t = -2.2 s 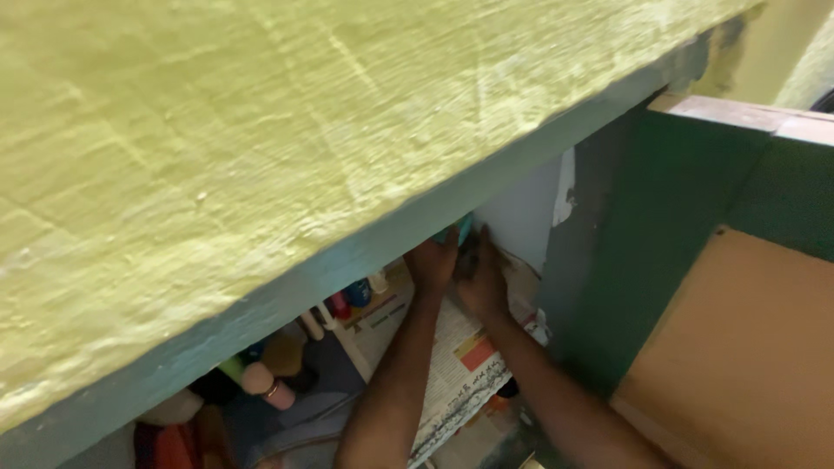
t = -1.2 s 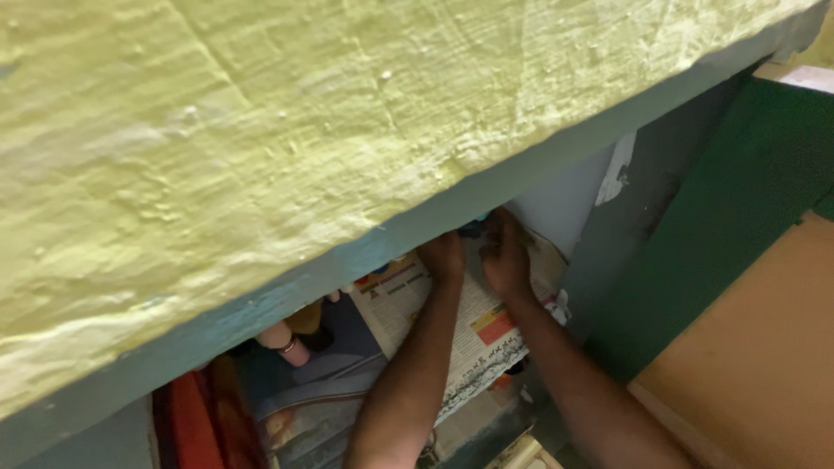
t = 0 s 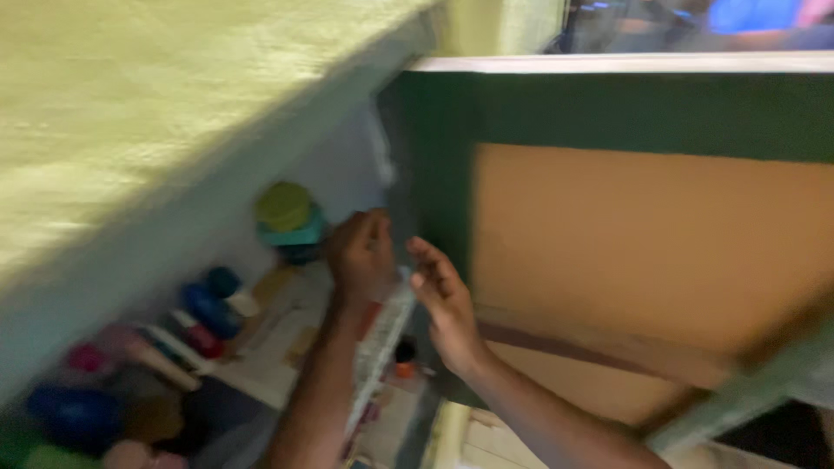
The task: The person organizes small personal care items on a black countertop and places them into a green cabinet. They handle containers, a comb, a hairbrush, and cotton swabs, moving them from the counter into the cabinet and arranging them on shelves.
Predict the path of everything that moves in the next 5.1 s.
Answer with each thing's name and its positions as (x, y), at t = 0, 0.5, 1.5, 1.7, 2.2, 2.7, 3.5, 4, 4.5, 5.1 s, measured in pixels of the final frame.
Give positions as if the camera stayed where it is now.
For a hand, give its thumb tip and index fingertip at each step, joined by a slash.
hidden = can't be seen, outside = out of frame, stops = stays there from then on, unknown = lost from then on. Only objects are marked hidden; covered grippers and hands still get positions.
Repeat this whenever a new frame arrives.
small white and blue carton: hidden hidden (755, 278) (755, 278) (755, 278) (755, 278) (789, 277) (816, 272) (816, 272) (794, 279)
small red and white carton: hidden outside outside outside outside outside outside outside (807, 241) outside
left hand: (383, 218)/(384, 217) (825, 378)/outside outside outside (827, 365)/(828, 365) (794, 282)/(775, 264) (775, 284)/(765, 260) (788, 295)/(772, 264) (782, 300)/(761, 274) (785, 287)/(775, 262)
right hand: (418, 278)/(417, 244) outside outside outside (807, 318)/(793, 314) outside outside outside (822, 256)/(801, 230) outside

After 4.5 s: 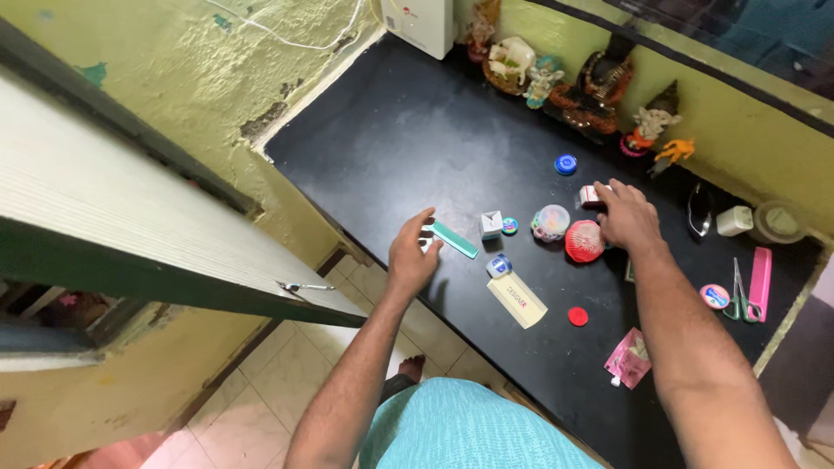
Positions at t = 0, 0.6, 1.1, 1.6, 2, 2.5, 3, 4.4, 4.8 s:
small white and blue carton: (491, 227) (485, 227) (524, 228) (473, 301) (376, 357) (94, 466) outside outside outside
small red and white carton: (593, 195) (647, 209) (704, 250) (504, 289) (417, 339) (188, 415) outside outside outside
left hand: (439, 241)/(431, 208) (484, 233)/(489, 203) (534, 240)/(528, 209) (476, 314)/(472, 278) (388, 370)/(378, 326) outside/(122, 421) outside outside outside
right hand: (599, 218)/(598, 181) (632, 224)/(671, 184) (698, 267)/(736, 230) (502, 313)/(496, 269) (415, 370)/(410, 324) (187, 446)/(200, 393) outside outside outside

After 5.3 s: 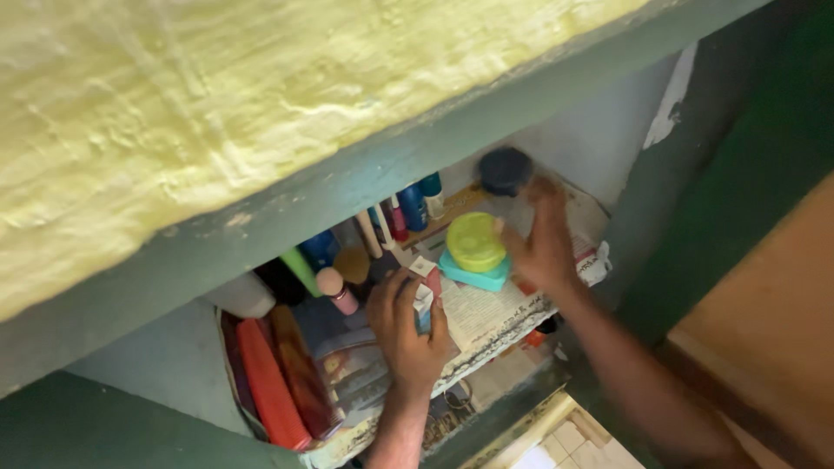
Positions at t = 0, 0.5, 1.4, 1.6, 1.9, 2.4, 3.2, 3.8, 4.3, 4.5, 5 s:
round dark blue container: (504, 171) (527, 195) (615, 282) (615, 282) (615, 282) (615, 282) (615, 282) hidden hidden hidden hidden
left hand: (435, 303)/(417, 276) (433, 298)/(419, 275) outside outside unknown
right hand: (500, 224)/(522, 187) (530, 210)/(529, 190) outside outside outside outside outside outside outside outside outside

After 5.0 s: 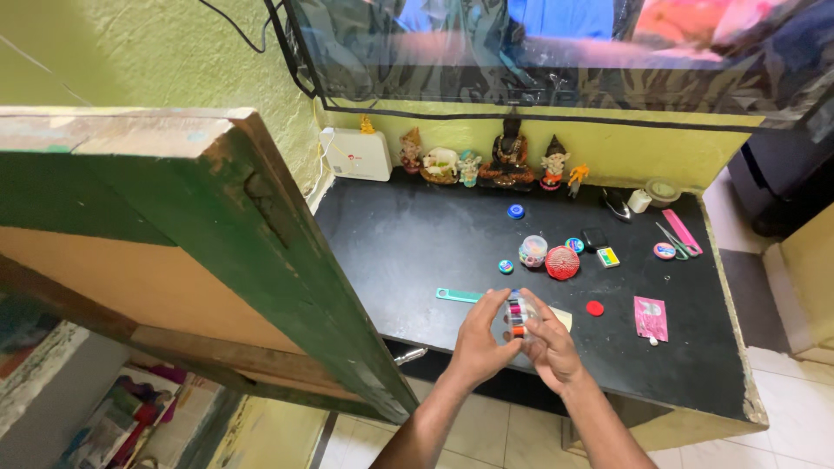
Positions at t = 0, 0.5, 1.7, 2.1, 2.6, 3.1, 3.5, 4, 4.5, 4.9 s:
round holder of small colour bottles: (515, 317) (514, 317) (508, 321) (511, 299) (516, 266) (518, 262) (515, 275) (531, 278) (509, 309) (468, 341)
clear round plastic lid: (526, 317) (522, 316) (516, 317) (505, 295) (507, 263) (508, 260) (507, 273) (528, 279) (507, 308) (468, 337)
left hand: (518, 341)/(506, 289) (530, 347)/(513, 288) (521, 352)/(517, 284) (516, 326)/(519, 268) (519, 288)/(524, 242) (516, 286)/(522, 241) (514, 268)/(524, 248) (514, 276)/(519, 253) (493, 304)/(491, 268) (452, 327)/(448, 290)
right hand: (528, 323)/(521, 295) (528, 322)/(518, 290) (537, 322)/(512, 279) (534, 310)/(528, 272) (540, 290)/(533, 260) (516, 283)/(526, 252) (503, 285)/(527, 251) (532, 280)/(537, 251) (514, 304)/(513, 266) (474, 372)/(486, 302)

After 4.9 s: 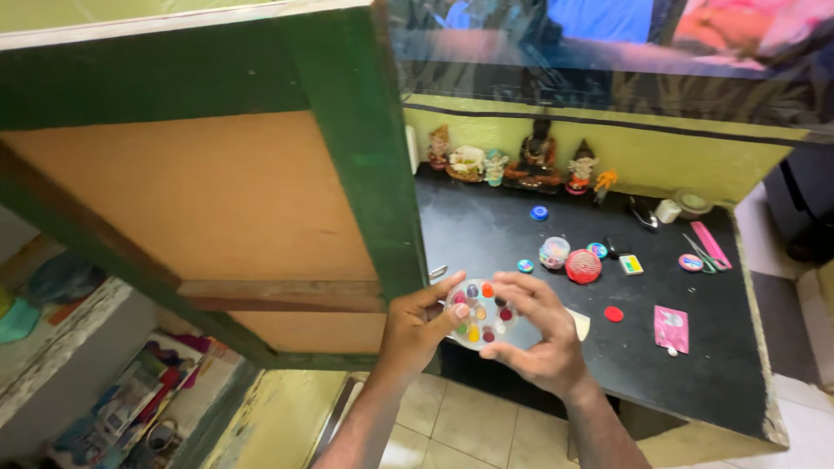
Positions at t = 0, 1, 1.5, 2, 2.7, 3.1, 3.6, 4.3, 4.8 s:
round holder of small colour bottles: (480, 314) outside outside outside outside stops
clear round plastic lid: (480, 317) outside outside (20, 218) outside hidden hidden hidden hidden
round dark blue container: (65, 279) (65, 279) (65, 279) (65, 279) outside outside outside outside outside
left hand: (464, 310)/(462, 276) outside outside outside outside outside outside outside outside
right hand: (484, 351)/(498, 286) (41, 399)/(26, 339) outside/(2, 221) (34, 232)/(41, 212) (48, 275)/(32, 232) (8, 222)/outside (33, 221)/(4, 193) (19, 234)/(34, 172) (22, 238)/(27, 174)

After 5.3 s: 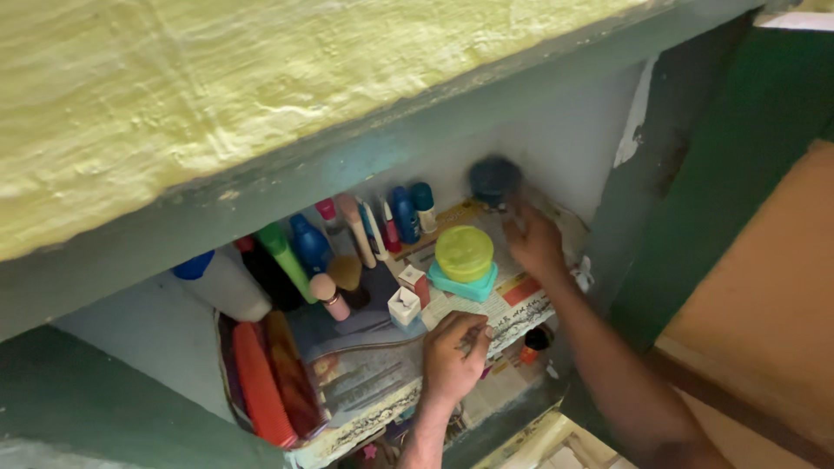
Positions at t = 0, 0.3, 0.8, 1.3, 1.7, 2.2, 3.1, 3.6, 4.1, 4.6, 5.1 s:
round yellow-green container: (464, 253) (464, 253) (478, 259) (457, 270) stops
teal rectangular plastic box: (464, 283) (464, 283) (512, 271) (510, 192) (492, 165) (502, 274) (505, 299) (512, 172) (497, 162) stops
left hand: (486, 327)/(485, 320) (490, 331)/(487, 324) (487, 324)/(473, 297) (494, 331)/(474, 298) (494, 329)/(475, 301) (476, 309)/(439, 267) (470, 281)/(480, 272) (498, 292)/(487, 268) (495, 286)/(488, 267) (491, 285)/(484, 265) (487, 283)/(482, 267)
right hand: (505, 224)/(515, 194) (468, 298)/(504, 216) (523, 297)/(521, 219) (518, 220)/(533, 186) (495, 184)/(513, 152) (517, 309)/(534, 248) (537, 299)/(523, 269) (515, 194)/(530, 173) (499, 179)/(517, 154) (508, 189)/(526, 145) (516, 193)/(541, 155)

